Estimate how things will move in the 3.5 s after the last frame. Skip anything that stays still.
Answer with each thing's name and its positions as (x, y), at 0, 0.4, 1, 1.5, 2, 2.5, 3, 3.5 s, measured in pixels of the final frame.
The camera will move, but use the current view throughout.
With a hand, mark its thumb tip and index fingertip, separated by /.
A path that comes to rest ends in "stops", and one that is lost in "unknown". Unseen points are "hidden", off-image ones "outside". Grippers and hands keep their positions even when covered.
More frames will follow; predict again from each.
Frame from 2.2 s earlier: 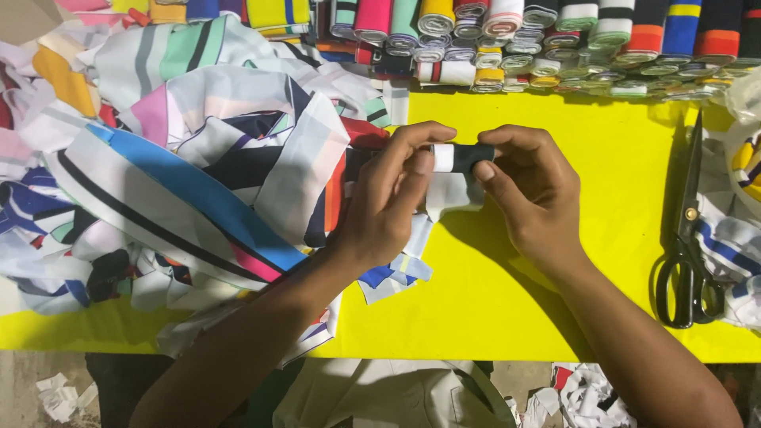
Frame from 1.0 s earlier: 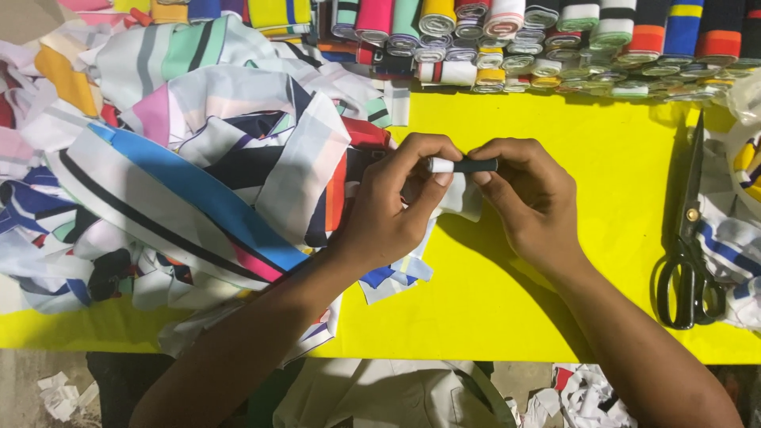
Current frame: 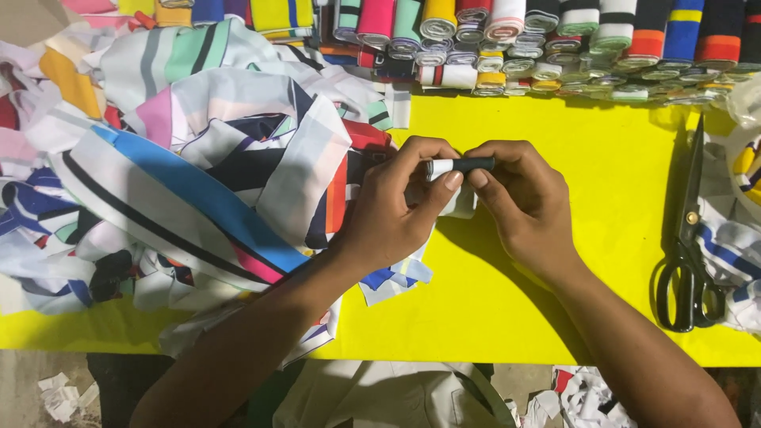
black and white fabric strip roll: (459, 166) (460, 165) (461, 155) (463, 155) (462, 167) (455, 168) (473, 157) (467, 162)
left hand: (453, 181)/(455, 153) (452, 178)/(457, 150) (444, 167)/(442, 134) (450, 171)/(454, 144) (452, 186)/(461, 151) (475, 204)/(456, 124) (450, 177)/(450, 147) (462, 186)/(455, 156)
right hand: (480, 178)/(472, 155) (481, 175)/(472, 154) (490, 174)/(484, 146) (480, 167)/(474, 143) (479, 174)/(472, 147) (465, 176)/(453, 154) (488, 170)/(490, 132) (488, 167)/(480, 131)

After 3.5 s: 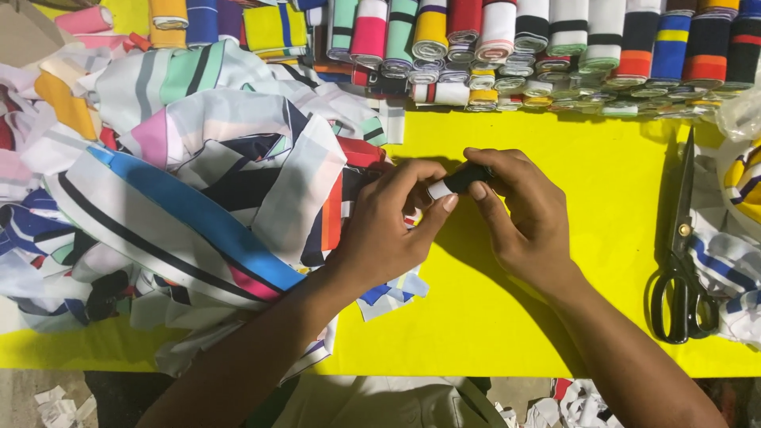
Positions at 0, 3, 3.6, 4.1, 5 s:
navy and orange fabric strip with white back: (306, 196) (306, 196) (298, 188) (465, 237) (496, 244)
left hand: (454, 206)/(448, 176) (470, 207)/(489, 193) (276, 245)/(270, 230) (403, 267)/(401, 230) (476, 285)/(455, 248)
right hand: (480, 186)/(472, 151) (574, 52)/(575, 75) (313, 256)/(298, 235) (495, 224)/(489, 222) (558, 187)/(540, 195)

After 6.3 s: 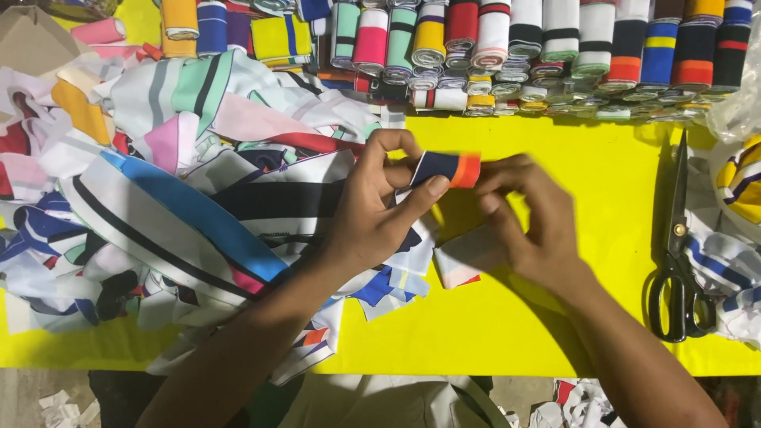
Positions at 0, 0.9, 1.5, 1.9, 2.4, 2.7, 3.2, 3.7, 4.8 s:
navy and orange fabric strip with white back: (447, 171) (462, 195) (459, 195) (460, 194) (460, 197) (462, 200) (459, 198) stops
left hand: (440, 190)/(429, 153) (465, 216)/(466, 175) (458, 204)/(460, 185) (457, 204)/(462, 187) (453, 199)/(458, 186) (462, 205)/(465, 192) (454, 200)/(459, 188) (455, 202)/(459, 187) (447, 206)/(457, 192)
right hand: (483, 195)/(482, 183) (477, 200)/(473, 184) (477, 198)/(471, 186) (479, 199)/(475, 186) (476, 203)/(472, 190) (476, 202)/(472, 191) (481, 196)/(471, 189) (478, 199)/(468, 191) (487, 203)/(472, 195)

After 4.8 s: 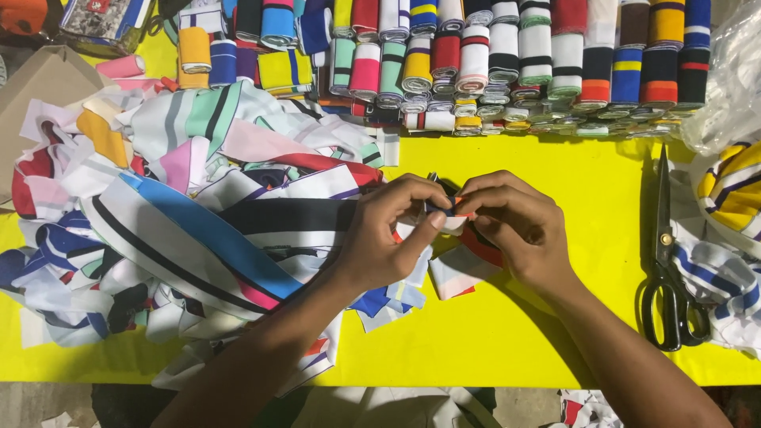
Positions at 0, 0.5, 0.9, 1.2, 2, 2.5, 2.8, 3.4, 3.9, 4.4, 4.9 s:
left hand: (439, 217)/(449, 204) (445, 214)/(446, 184) (441, 208)/(444, 191) (440, 210)/(449, 194) (445, 217)/(446, 192) (447, 213)/(444, 197) (446, 212)/(447, 196) (420, 203)/(442, 198) (447, 219)/(448, 193) (447, 225)/(454, 203) (447, 225)/(455, 204)

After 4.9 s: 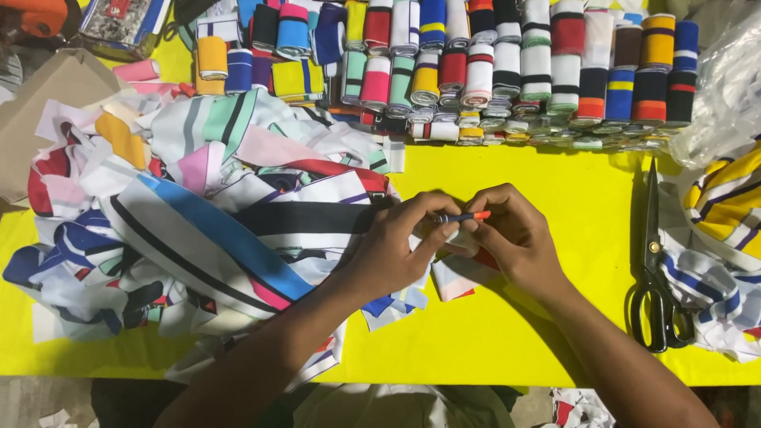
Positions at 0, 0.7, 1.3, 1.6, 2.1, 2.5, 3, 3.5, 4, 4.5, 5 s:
navy and orange fabric strip with white back: (464, 219) (454, 219) (456, 210) (445, 207) (447, 214) (456, 211) (464, 217) (458, 209) (459, 209) (460, 211) (461, 218)
left hand: (453, 231)/(460, 212) (451, 229)/(454, 207) (449, 221)/(451, 202) (440, 208)/(446, 193) (459, 233)/(452, 194) (451, 227)/(449, 202) (448, 225)/(456, 209) (447, 220)/(444, 189) (449, 216)/(447, 195) (452, 221)/(452, 201) (446, 223)/(457, 206)
right hand: (473, 227)/(470, 213) (469, 230)/(465, 217) (469, 221)/(462, 192) (456, 230)/(450, 178) (467, 226)/(454, 212) (475, 221)/(461, 203) (481, 221)/(473, 207) (474, 221)/(468, 199) (471, 223)/(465, 206) (472, 223)/(466, 207) (477, 220)/(470, 210)

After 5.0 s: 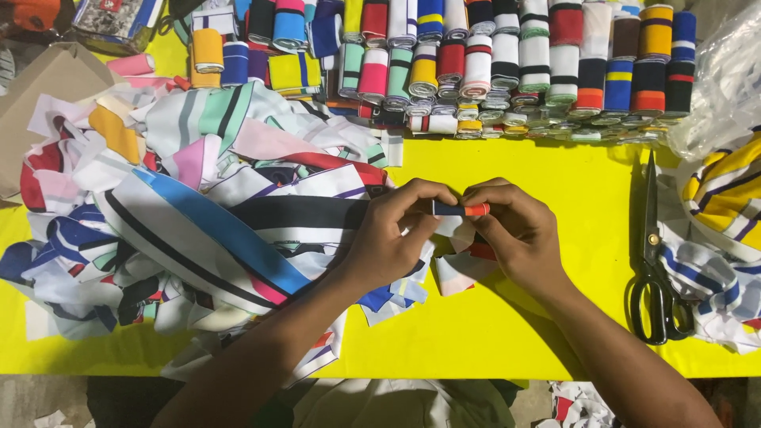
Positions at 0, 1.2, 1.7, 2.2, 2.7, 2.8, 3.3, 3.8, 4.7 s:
navy and orange fabric strip with white back: (459, 210) (459, 199) (451, 200) (449, 199) (438, 191) (439, 196) (454, 198) stops
left hand: (444, 215)/(455, 198) (445, 208)/(450, 189) (445, 211)/(446, 180) (448, 215)/(451, 188) (438, 199)/(441, 182) (438, 200)/(442, 185) (444, 212)/(448, 192) (432, 198)/(450, 178) (447, 212)/(449, 190)
right hand: (475, 213)/(468, 202) (473, 215)/(467, 198) (475, 214)/(464, 192) (466, 210)/(460, 190) (448, 225)/(452, 166) (447, 226)/(445, 172) (472, 210)/(471, 191) (484, 209)/(477, 193) (473, 214)/(473, 195)

